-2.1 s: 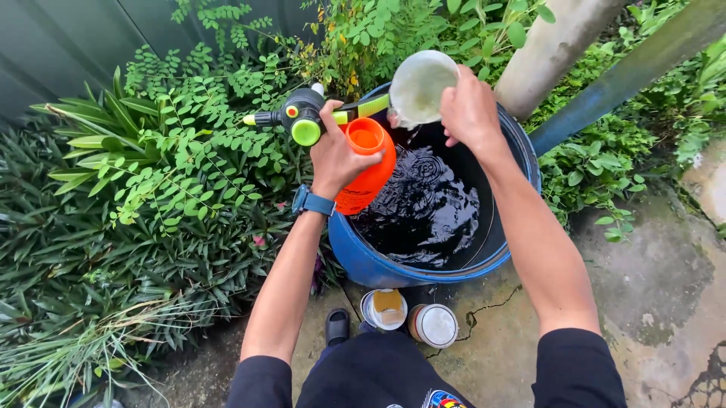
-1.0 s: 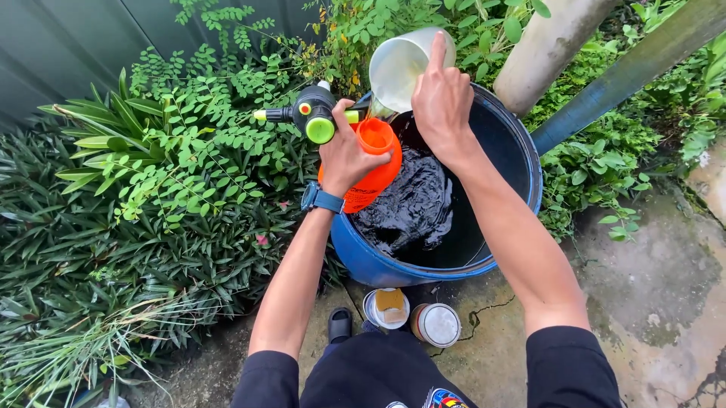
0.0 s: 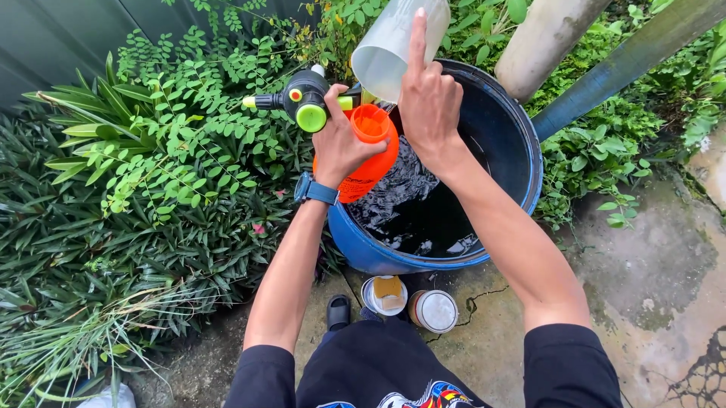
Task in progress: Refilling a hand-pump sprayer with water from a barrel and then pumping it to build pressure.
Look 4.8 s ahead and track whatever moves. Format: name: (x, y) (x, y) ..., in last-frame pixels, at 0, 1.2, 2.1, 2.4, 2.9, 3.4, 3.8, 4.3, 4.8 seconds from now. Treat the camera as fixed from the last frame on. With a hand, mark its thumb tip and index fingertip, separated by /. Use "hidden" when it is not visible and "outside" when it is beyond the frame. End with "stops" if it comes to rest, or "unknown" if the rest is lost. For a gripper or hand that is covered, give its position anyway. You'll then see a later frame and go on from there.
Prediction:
orange sprayer bottle: (365, 159) (370, 143) (360, 151) (360, 156) stops
translucent plastic measuring cup: (397, 48) (447, 192) (435, 125) (412, 72) (392, 62) (400, 53) (402, 48) (395, 51) (445, 119)
right hand: (417, 63)/(424, 17) (441, 208)/(445, 178) (458, 132)/(454, 126) (454, 79)/(451, 49) (437, 65)/(435, 25) (438, 61)/(439, 12) (433, 61)/(437, 11) (423, 64)/(433, 12) (466, 124)/(459, 129)

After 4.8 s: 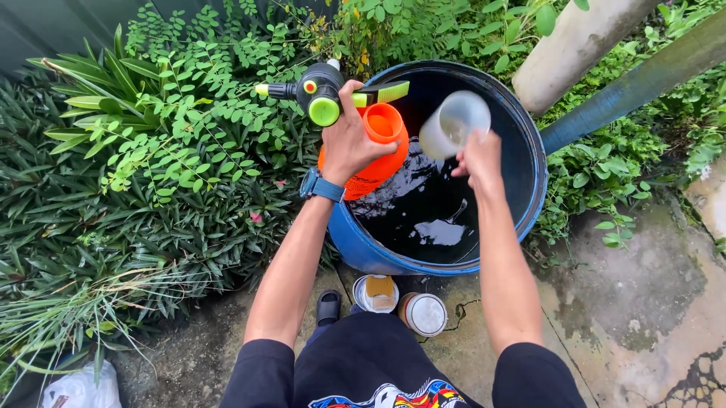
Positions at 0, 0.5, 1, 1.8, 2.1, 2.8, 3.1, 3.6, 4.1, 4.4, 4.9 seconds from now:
orange sprayer bottle: (372, 154) (374, 154) (373, 159) (374, 157) (372, 157) (364, 158) (364, 159) (365, 163) (351, 168) (348, 170) (345, 170)
black and green sprayer pump head: (321, 92) (321, 91) (322, 93) (348, 57) outside (545, 7) (545, 8) (386, 65) (355, 105) stops
translucent plastic measuring cup: (455, 125) (413, 201) (399, 192) stops
left hand: (400, 144)/(360, 87) (399, 144)/(360, 87) (399, 143)/(361, 89) (404, 148)/(357, 62) (393, 144)/(372, 90) (382, 137)/(361, 104) (384, 137)/(361, 104) (386, 145)/(363, 108) (375, 151)/(331, 100) (375, 156)/(331, 112) (372, 169)/(342, 103)
right hand: (475, 132)/(468, 136) (432, 185)/(440, 184) (376, 109)/(354, 71) (373, 97)/(380, 89) (441, 27)/(440, 23) (622, 11)/(582, 36) (623, 4)/(584, 27) (416, 91)/(412, 111) (390, 135)/(394, 132) (384, 132)/(383, 114) (362, 155)/(385, 104)

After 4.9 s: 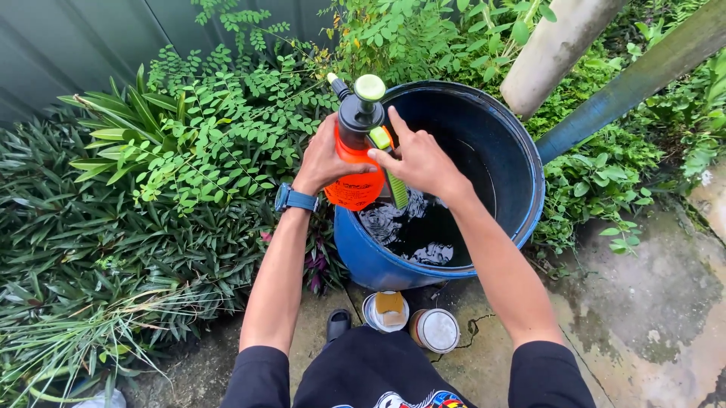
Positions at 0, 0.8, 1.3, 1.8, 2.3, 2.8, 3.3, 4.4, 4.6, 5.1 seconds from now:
left hand: (378, 172)/(349, 114) (384, 170)/(358, 122) (380, 166)/(360, 116) (375, 162)/(354, 119) (374, 164)/(352, 122) (363, 172)/(343, 117) (366, 173)/(347, 124) (364, 170)/(351, 141) (366, 169)/(350, 142) (369, 170)/(347, 122)
right hand: (370, 154)/(388, 110) (407, 118)/(386, 94) (371, 140)/(385, 96) (351, 132)/(401, 124) (373, 130)/(357, 95) (358, 138)/(372, 111) (359, 125)/(386, 121) (395, 118)/(388, 92) (379, 134)/(380, 95) (394, 120)/(401, 105)

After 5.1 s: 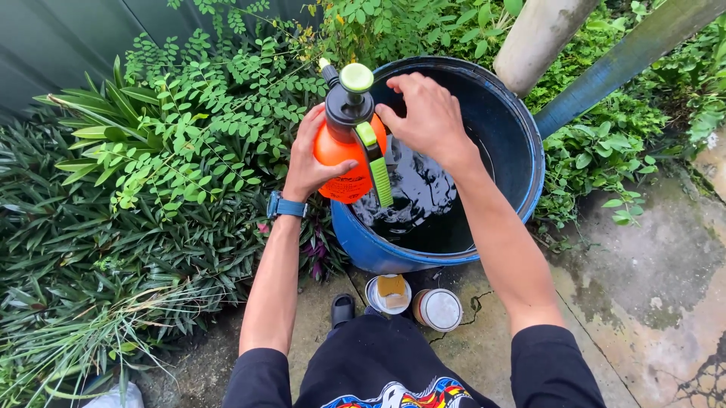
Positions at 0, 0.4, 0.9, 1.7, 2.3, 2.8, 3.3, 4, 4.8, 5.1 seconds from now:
black and green sprayer pump head: (349, 108) (350, 105) (354, 106) (357, 107) (362, 109) (354, 107) (371, 110) (372, 111) (376, 109) (385, 122)
left hand: (356, 160)/(331, 109) (364, 161)/(328, 104) (359, 161)/(335, 109) (362, 161)/(336, 109) (366, 163)/(342, 109) (367, 166)/(344, 137) (371, 178)/(351, 146) (374, 183)/(343, 120) (336, 149)/(332, 147) (362, 183)/(352, 177)
right hand: (380, 106)/(387, 88) (377, 119)/(366, 92) (366, 109)/(370, 100) (376, 130)/(373, 90) (348, 148)/(366, 54) (319, 123)/(370, 105) (337, 125)/(375, 97) (341, 127)/(381, 110) (347, 133)/(394, 83) (390, 144)/(365, 161)

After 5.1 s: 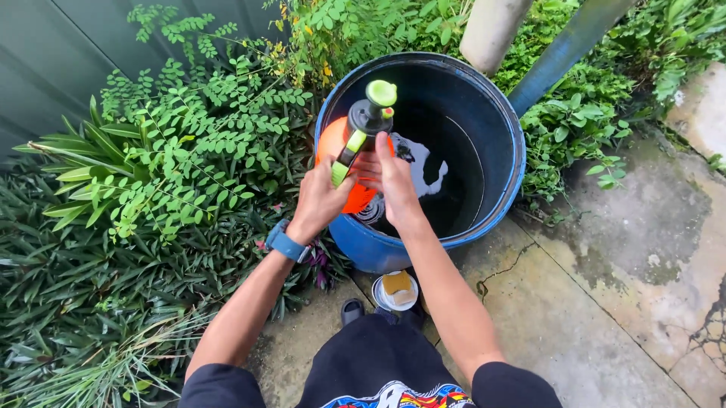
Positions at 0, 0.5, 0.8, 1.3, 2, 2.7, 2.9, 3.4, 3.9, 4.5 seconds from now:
orange sprayer bottle: (345, 168) (362, 201) (390, 222) (424, 234) (419, 240) (419, 226) (418, 235) (420, 227) (416, 240) (408, 245)
black and green sprayer pump head: (370, 116) (386, 140) (423, 165) (451, 193) (447, 196) (440, 185) (456, 198) (449, 186) (450, 201) (443, 225)
left hand: (356, 178)/(345, 174) (378, 137)/(353, 130) (442, 145)/(429, 120) (537, 115)/(492, 126) (517, 119)/(481, 126) unknown
right hand: (378, 133)/(356, 156) (364, 177)/(371, 197) (400, 188)/(407, 211) (434, 221)/(436, 232) (431, 221)/(433, 232) (426, 219)/(431, 234) (435, 222)/(437, 237) (428, 222)/(435, 240) (443, 207)/(433, 228) (453, 217)/(430, 238)

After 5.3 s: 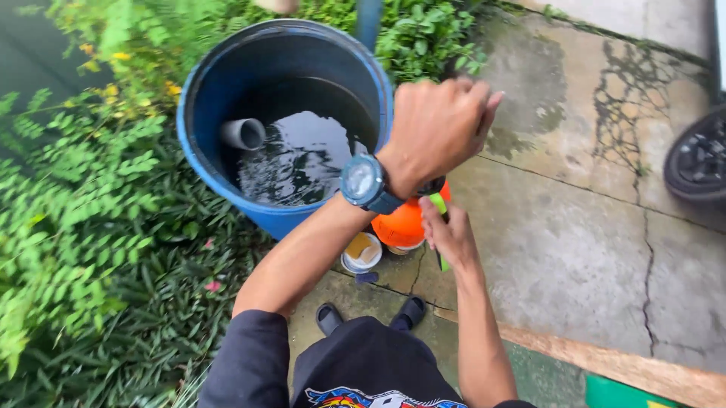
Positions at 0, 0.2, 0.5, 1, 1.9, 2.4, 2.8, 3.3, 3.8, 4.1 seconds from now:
orange sprayer bottle: (403, 222) (453, 230) (491, 240) (474, 215) (517, 145) (563, 107) (545, 76) (548, 45) (590, 22) (611, 6)
black and green sprayer pump head: (429, 189) (485, 195) (514, 215) (494, 187) (529, 125) (569, 87) (556, 59) (562, 26) outside outside
left hand: (494, 100)/(472, 109) (593, 87)/(557, 98) (536, 185)/(522, 175) (519, 166)/(502, 159) (543, 111)/(534, 103) (579, 75)/(567, 70) (571, 51)/(558, 46) (579, 21)/(573, 11) outside outside
right hand: (423, 199)/(425, 223) (459, 219)/(476, 241) (503, 213)/(501, 236) (495, 188)/(481, 205) (533, 121)/(522, 137) (571, 87)/(561, 104) (559, 56)/(550, 73) (567, 28)/(550, 48) (602, 3)/(587, 24) outside/(605, 12)

